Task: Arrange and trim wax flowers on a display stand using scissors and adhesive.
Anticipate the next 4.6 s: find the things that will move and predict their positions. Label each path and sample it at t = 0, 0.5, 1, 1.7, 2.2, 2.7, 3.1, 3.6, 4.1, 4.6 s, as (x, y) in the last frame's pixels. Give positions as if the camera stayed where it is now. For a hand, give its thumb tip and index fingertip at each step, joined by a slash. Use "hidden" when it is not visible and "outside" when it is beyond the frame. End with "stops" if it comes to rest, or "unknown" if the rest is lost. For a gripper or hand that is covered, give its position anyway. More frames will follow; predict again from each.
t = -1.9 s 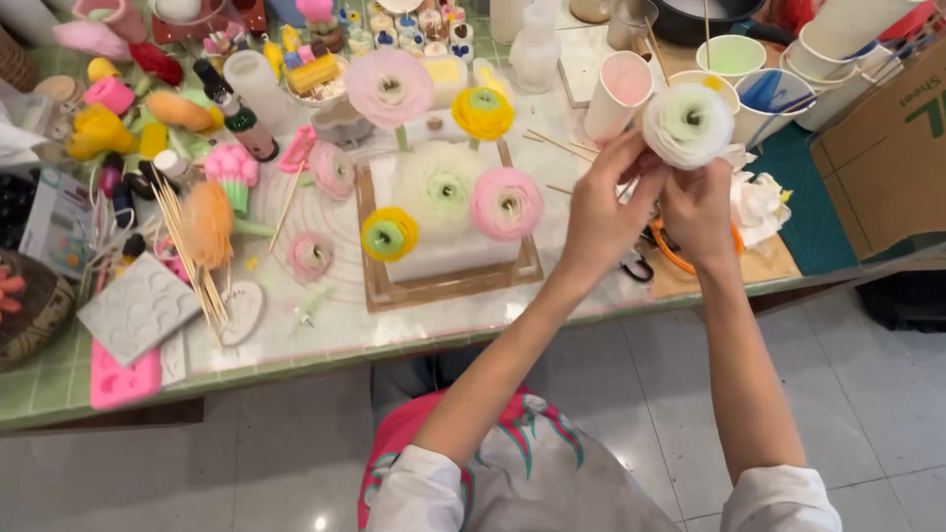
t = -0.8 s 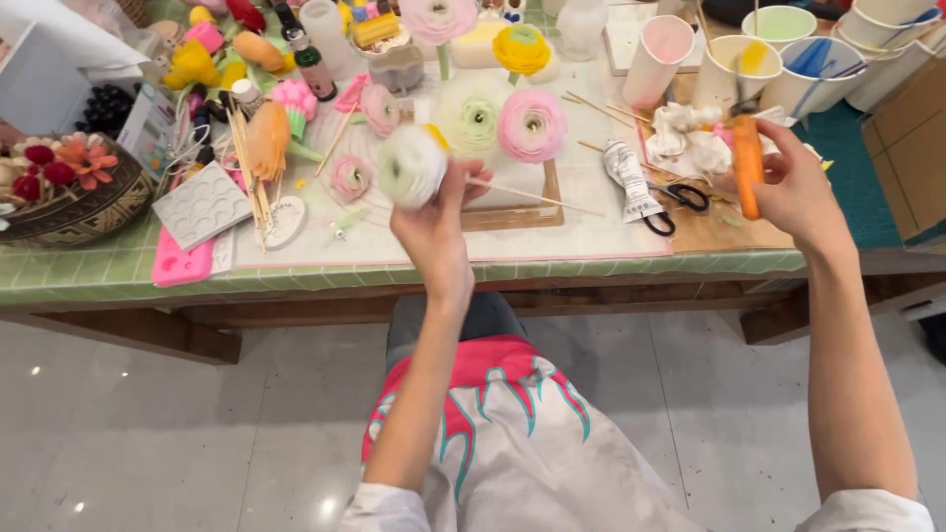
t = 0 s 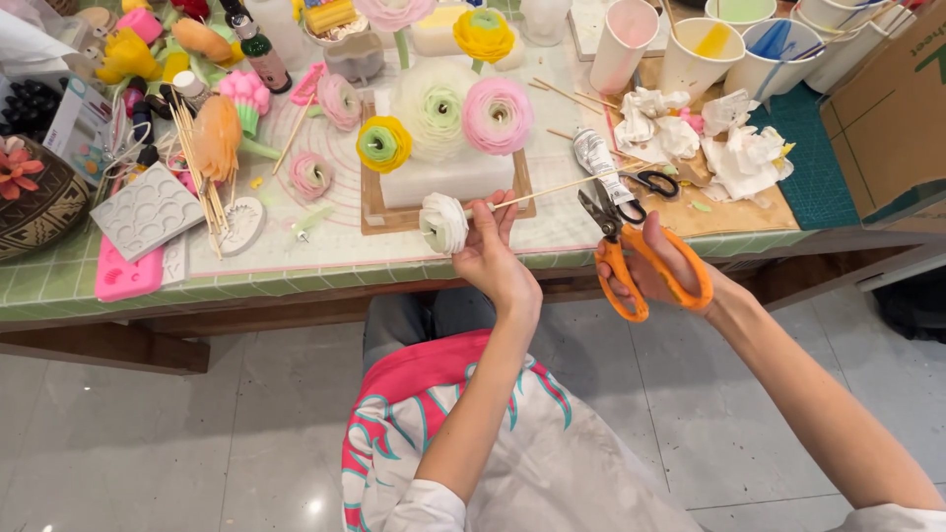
small white wax flower on a stick: (445, 223) (465, 213) (473, 208) (275, 57) (322, 47) (335, 58) (350, 67) (379, 59) (384, 51) (403, 58)
orange-handled scissors: (640, 259) (633, 236) (640, 220) (589, 211) (565, 204) (557, 211) (555, 203) (554, 166) (555, 178) (554, 180)
left hand: (479, 205)/(484, 201) (497, 198)/(496, 189) (506, 191)/(507, 183) (312, 78)/(324, 82) (350, 73)/(360, 74) (355, 88)/(364, 91) (364, 98)/(367, 100) (382, 94)/(385, 92) (386, 88)/(390, 81) (399, 96)/(403, 85)
right hand: (660, 212)/(599, 260) (623, 193)/(598, 237) (599, 198)/(609, 225) (566, 221)/(603, 196) (557, 207)/(594, 203) (543, 225)/(583, 203) (546, 209)/(581, 199) (549, 167)/(585, 148) (547, 163)/(584, 142) (553, 164)/(578, 137)

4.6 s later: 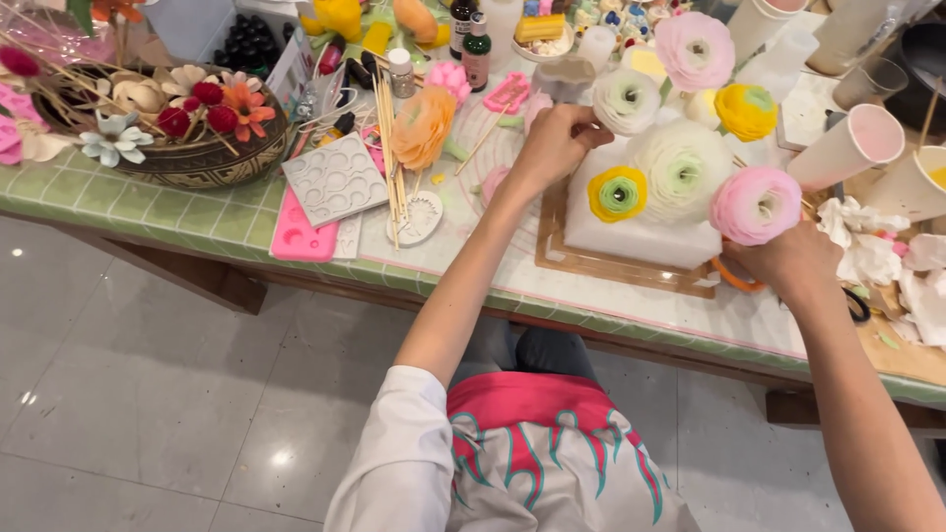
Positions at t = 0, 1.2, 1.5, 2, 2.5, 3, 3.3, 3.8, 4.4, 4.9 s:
small white wax flower on a stick: (627, 100) (613, 95) (581, 76) (509, 265) (617, 285) (655, 292) (660, 283) (681, 267) (540, 238) (502, 256)
orange-handled scissors: (735, 269) (838, 331) (755, 397) (674, 392) (823, 434) (869, 439) (879, 434) (903, 422) outside outside
white glue tube: (792, 255) (792, 255) (792, 255) (792, 255) (792, 255) (792, 255) (792, 255) (792, 255) (792, 255) (809, 246)
left hand: (605, 137)/(611, 126) (596, 130)/(597, 124) (583, 115)/(582, 110) (565, 265)/(573, 260) (676, 290)/(682, 286) (715, 298)/(719, 291) (717, 292)/(723, 289) (731, 278)/(736, 277) (602, 251)/(601, 242) (562, 258)/(564, 248)
right hand: (725, 247)/(758, 227) (810, 334)/(809, 325) (781, 375)/(710, 359) (682, 348)/(611, 350) (792, 374)/(711, 379) (821, 378)/(741, 382) (820, 375)/(753, 386) (799, 363)/(800, 399) (931, 295)/outside (790, 258)/(829, 255)

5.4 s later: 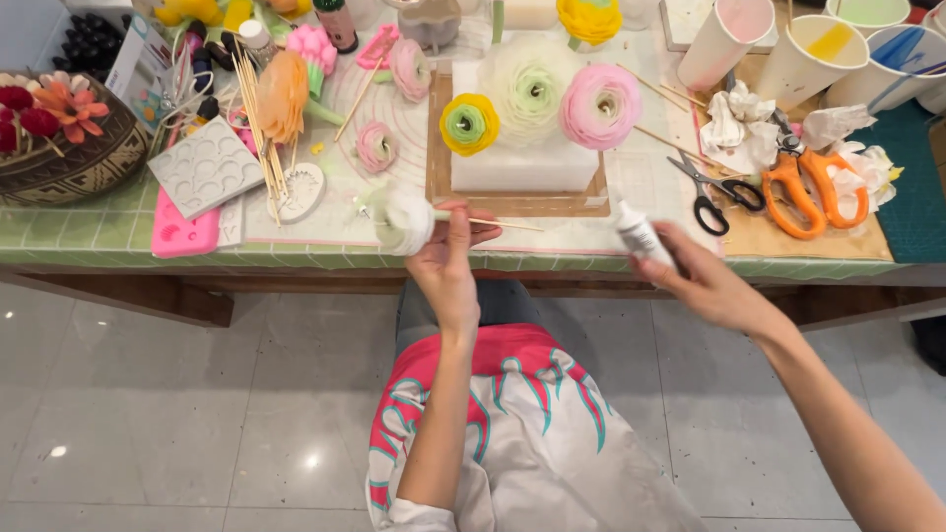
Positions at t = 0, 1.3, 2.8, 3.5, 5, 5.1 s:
small white wax flower on a stick: (402, 219) (437, 225) (463, 226) (461, 226) (452, 228) (452, 227)
white glue tube: (643, 241) (580, 254) (594, 252) (610, 256) (626, 257) (626, 257)
left hand: (458, 212)/(463, 204) (480, 226)/(483, 217) (512, 223)/(512, 215) (510, 223)/(510, 215) stops
right hand: (645, 262)/(634, 240) (572, 255)/(577, 262) (582, 253)/(593, 263) (596, 254)/(608, 271) (612, 263)/(643, 289) (612, 263)/(643, 290)

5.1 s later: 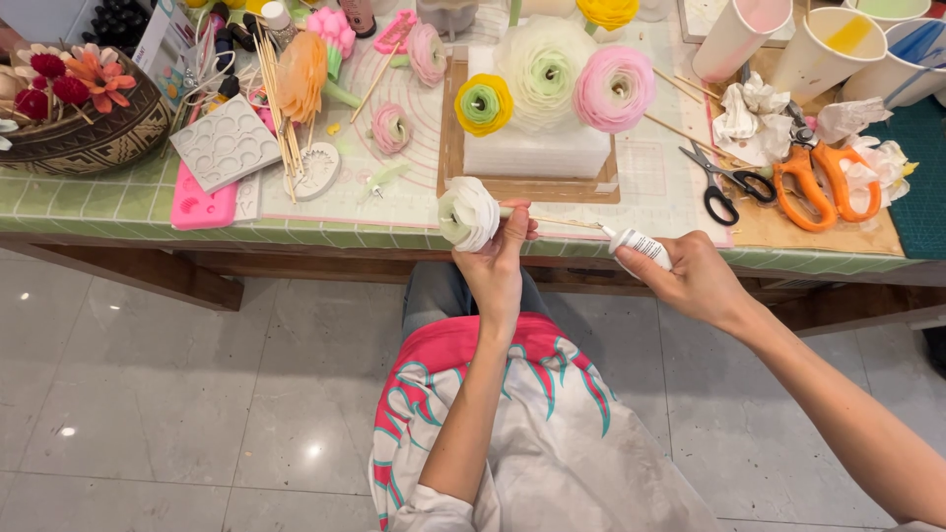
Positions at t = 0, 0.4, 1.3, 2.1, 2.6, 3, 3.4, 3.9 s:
small white wax flower on a stick: (469, 214) (467, 215) (354, 6) (454, 16) outside outside outside outside
white glue tube: (640, 250) (638, 252) (678, 205) (713, 153) (690, 96) (666, 100) hidden hidden
left hand: (520, 210)/(520, 204) (517, 209)/(518, 202) (399, 34)/(406, 45) (454, 53)/(455, 38) outside (474, 14)/outside (472, 24)/(482, 5) (474, 21)/(480, 5)
right hand: (626, 256)/(655, 283) (625, 257)/(656, 285) (669, 204)/(675, 233) (708, 164)/(706, 175) (677, 158)/(691, 152) (665, 158)/(698, 142) (663, 158)/(695, 142) (665, 164)/(693, 151)

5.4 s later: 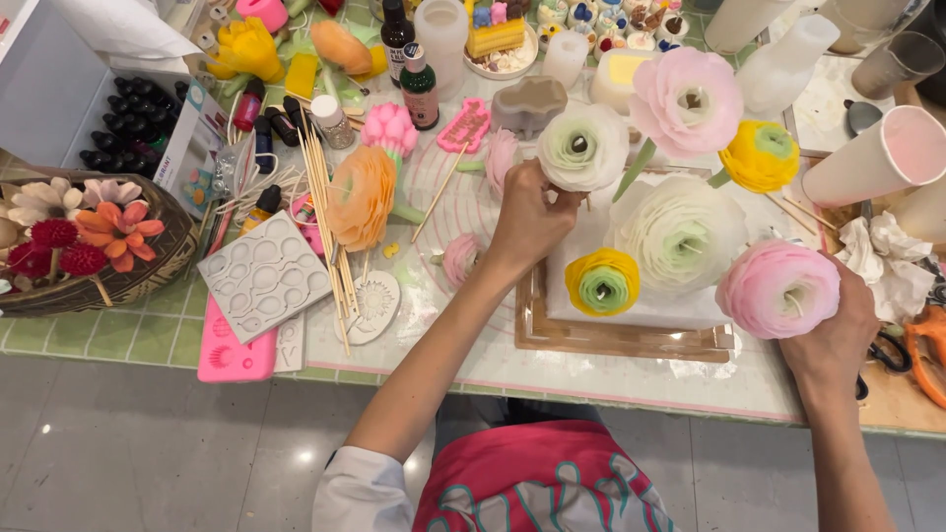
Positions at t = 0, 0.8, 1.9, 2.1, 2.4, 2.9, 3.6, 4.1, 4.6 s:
small white wax flower on a stick: (582, 148) (595, 152) (608, 164) (610, 165) (605, 166) (593, 163) (601, 177) stops
left hand: (574, 190)/(584, 180) (582, 184)/(592, 165) (589, 190)/(598, 172) (593, 192)/(599, 174) (593, 192)/(597, 171) (572, 192)/(581, 171) (574, 196)/(585, 173) (574, 183)/(585, 175) (571, 181)/(577, 174)
right hand: (776, 297)/(818, 273) (666, 196)/(662, 84) (670, 160)/(640, 100) (668, 171)/(639, 110) (667, 166)/(662, 91) (759, 156)/(764, 79) (900, 307)/(884, 274) (825, 347)/(817, 319) (816, 344)/(805, 318)

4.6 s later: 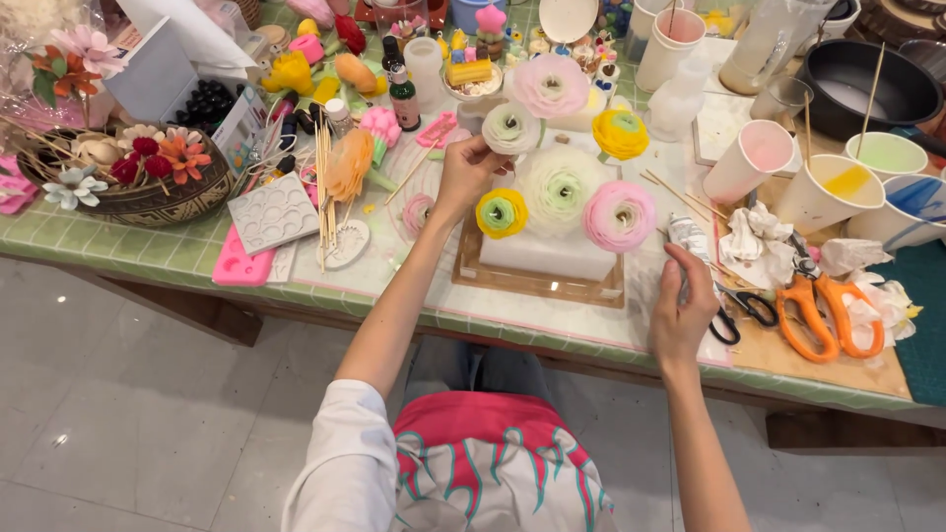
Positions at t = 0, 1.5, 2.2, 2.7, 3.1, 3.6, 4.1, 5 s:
small pink wax flower with green center: (417, 214) (417, 214) (417, 214) (417, 214) (427, 224) (540, 287) (667, 310) (690, 198)
left hand: (508, 151)/(513, 147) (467, 172)/(474, 150) (382, 144)/(385, 129) (392, 216)/(403, 203) (409, 229)/(412, 218) (524, 298)/(525, 281) (654, 322)/(658, 308) (600, 304)/(612, 283)
right hand: (673, 263)/(669, 247) (617, 182)/(611, 168) (610, 200)/(608, 179) (614, 195)/(613, 179) (614, 201)/(615, 176) (617, 323)/(637, 283) (653, 334)/(669, 304) (657, 214)/(663, 199)

